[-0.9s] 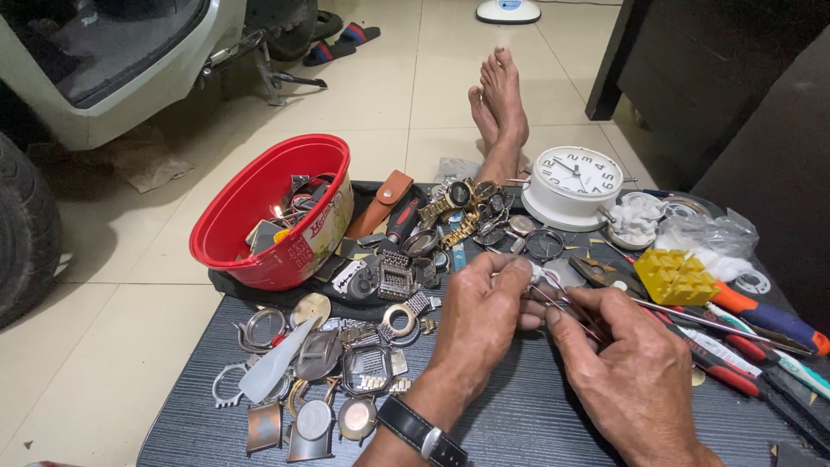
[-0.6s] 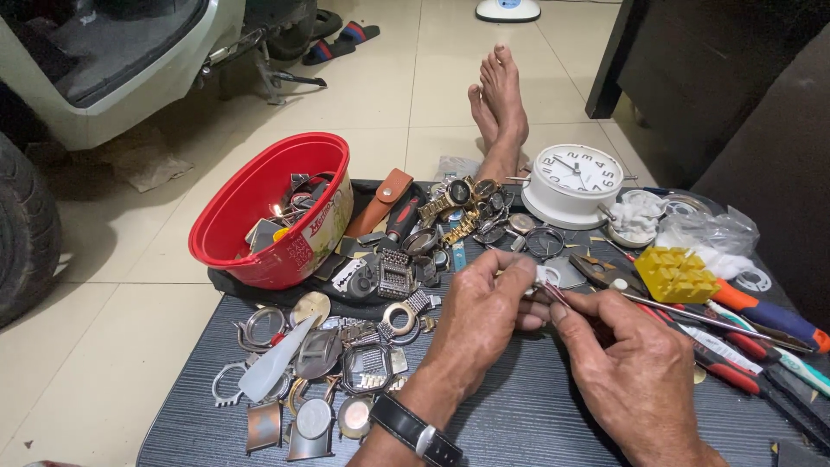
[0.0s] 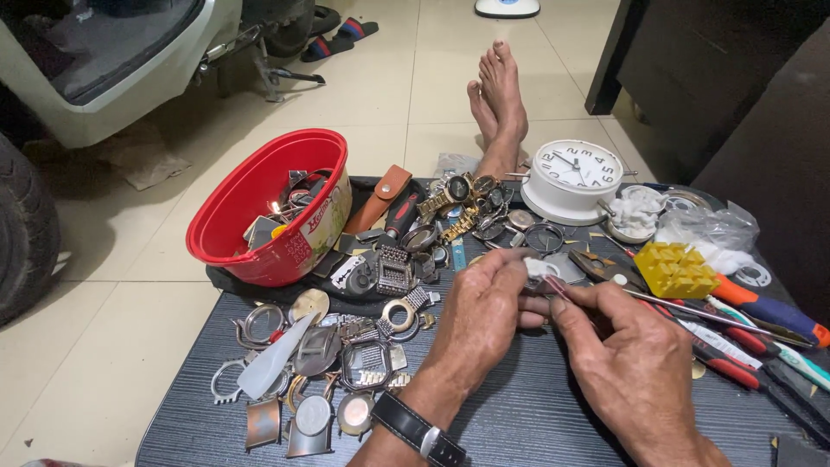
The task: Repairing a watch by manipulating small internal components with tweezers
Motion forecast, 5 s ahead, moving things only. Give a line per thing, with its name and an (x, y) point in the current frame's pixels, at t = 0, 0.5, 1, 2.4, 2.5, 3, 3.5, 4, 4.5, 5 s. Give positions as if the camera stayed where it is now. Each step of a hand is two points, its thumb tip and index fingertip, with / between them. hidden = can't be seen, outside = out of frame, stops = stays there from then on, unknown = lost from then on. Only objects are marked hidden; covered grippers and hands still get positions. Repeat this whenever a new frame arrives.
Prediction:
small white cotton wad: (537, 267) (536, 267) (553, 260) hidden hidden (528, 271) (521, 261) (531, 266) (540, 265) (534, 265)
left hand: (519, 268)/(539, 259) (511, 265)/(525, 250) (518, 267)/(537, 265) (540, 266)/(558, 260) (537, 274)/(551, 254) (526, 283)/(535, 254) (509, 269)/(523, 245) (523, 279)/(538, 253) (517, 284)/(532, 258) (521, 262)/(524, 247)

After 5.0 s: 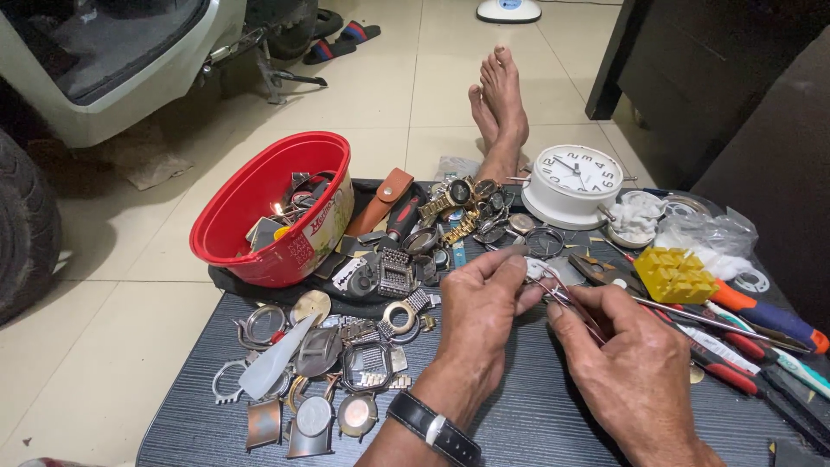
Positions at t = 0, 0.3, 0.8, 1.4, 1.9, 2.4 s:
left hand: (522, 265)/(525, 251) (522, 269)/(531, 251) (521, 269)/(532, 254) (523, 297)/(536, 257) (523, 277)/(536, 257) (530, 276)/(543, 263)

